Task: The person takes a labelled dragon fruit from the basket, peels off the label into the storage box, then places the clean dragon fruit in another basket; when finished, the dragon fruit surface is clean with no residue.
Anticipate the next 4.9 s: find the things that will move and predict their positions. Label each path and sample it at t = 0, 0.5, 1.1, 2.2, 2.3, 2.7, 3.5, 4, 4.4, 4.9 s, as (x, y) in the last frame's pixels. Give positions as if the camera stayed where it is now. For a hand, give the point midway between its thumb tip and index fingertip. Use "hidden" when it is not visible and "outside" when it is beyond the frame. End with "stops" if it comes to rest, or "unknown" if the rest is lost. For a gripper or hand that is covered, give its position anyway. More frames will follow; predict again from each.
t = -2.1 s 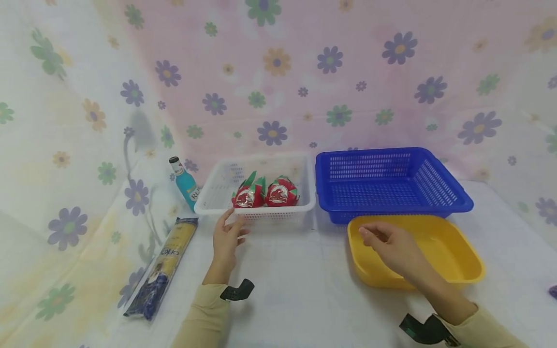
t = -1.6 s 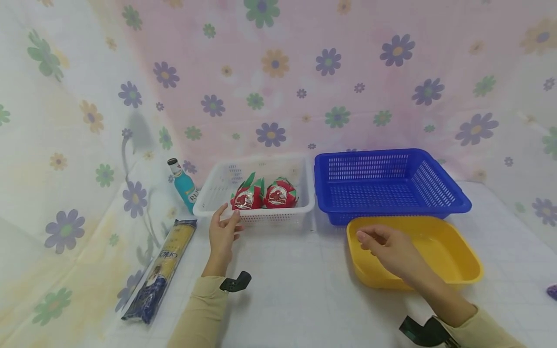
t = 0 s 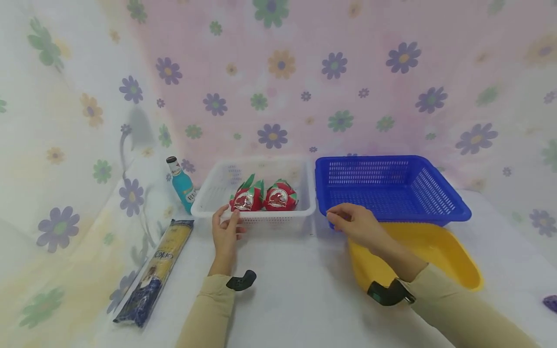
red dragon fruit: (281, 197) (281, 197) (281, 197) (278, 197) (278, 197) (279, 197) (279, 198) (281, 195) (283, 188) (295, 194)
round red and white label: (278, 197) (278, 197) (278, 197) (276, 196) (276, 196) (277, 196) (277, 197) (278, 195) (282, 188) (298, 195)
right hand: (333, 218) (309, 197) (292, 189) (282, 192) (281, 191) (280, 190) (279, 189) (279, 187) (282, 179) (296, 183)

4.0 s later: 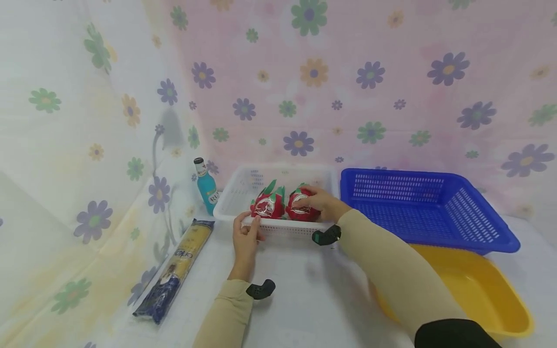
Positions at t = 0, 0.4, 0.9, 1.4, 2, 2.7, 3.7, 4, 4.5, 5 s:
red dragon fruit: (304, 205) (307, 198) (320, 206) (332, 233) (335, 268) (330, 298) (322, 299) stops
round red and white label: (301, 204) (306, 198) (323, 207) (336, 239) (342, 280) (337, 310) (326, 309) (324, 308) (326, 307) (327, 304)
left hand: (258, 214) (258, 214) (259, 215) (259, 215) (258, 215) (258, 215) (282, 231) (308, 263) (325, 290) (331, 295)
right hand: (302, 196) (306, 188) (321, 194) (332, 223) (335, 259) (327, 289) (317, 291) (317, 289) (318, 288) (324, 287)

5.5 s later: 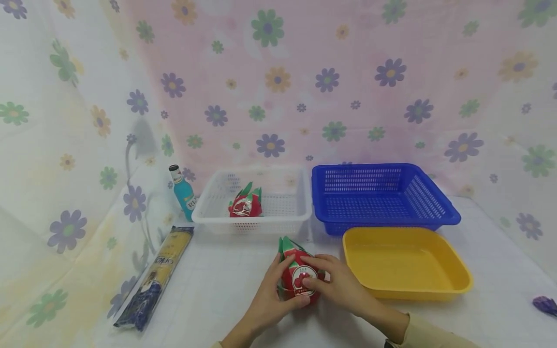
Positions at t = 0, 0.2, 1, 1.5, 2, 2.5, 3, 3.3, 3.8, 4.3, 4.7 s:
right hand: (307, 270) (304, 267) (313, 262) (313, 261) (315, 261) (315, 261) (312, 261) (312, 262) stops

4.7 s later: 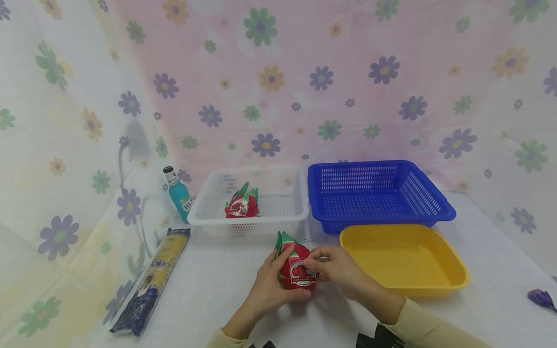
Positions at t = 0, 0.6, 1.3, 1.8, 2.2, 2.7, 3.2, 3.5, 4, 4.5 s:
round red and white label: (302, 273) (303, 273) (328, 255) (363, 245) (364, 253) (359, 255) stops
right hand: (311, 265) (311, 265) (337, 246) (372, 237) (373, 245) (367, 249) (365, 250) (363, 253) (362, 258) (366, 259)

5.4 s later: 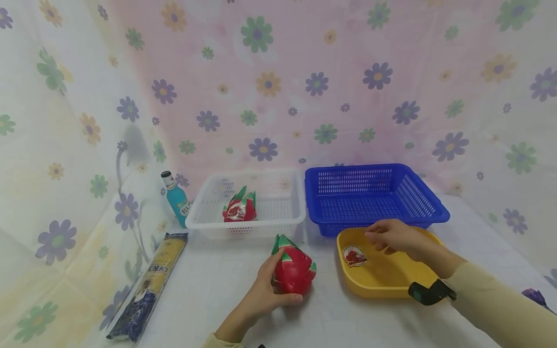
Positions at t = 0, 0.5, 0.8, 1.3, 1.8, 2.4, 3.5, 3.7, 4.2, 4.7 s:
red dragon fruit: (293, 270) (293, 270) (294, 270) (294, 270) (294, 269) (293, 270) (296, 269) (297, 271) (301, 266) (307, 258)
left hand: (299, 271) (299, 272) (299, 272) (297, 270) (297, 267) (297, 267) (299, 265) (301, 265) (304, 261) (309, 252)
right hand: (373, 236) (404, 214) (414, 215) stops

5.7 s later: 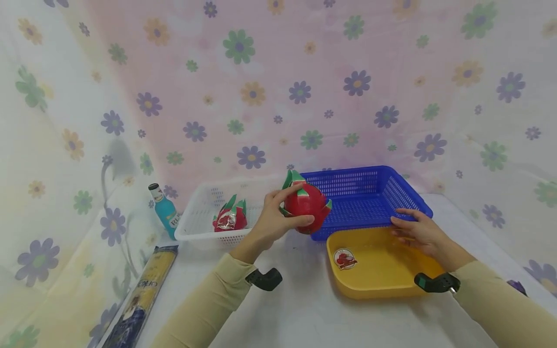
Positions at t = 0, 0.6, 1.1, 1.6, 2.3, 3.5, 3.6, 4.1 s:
red dragon fruit: (305, 206) (326, 182) (341, 174) (354, 173) (367, 193) (361, 197) stops
left hand: (312, 200) (334, 176) (349, 166) (364, 166) (362, 186) (335, 208) (328, 214) (286, 250)

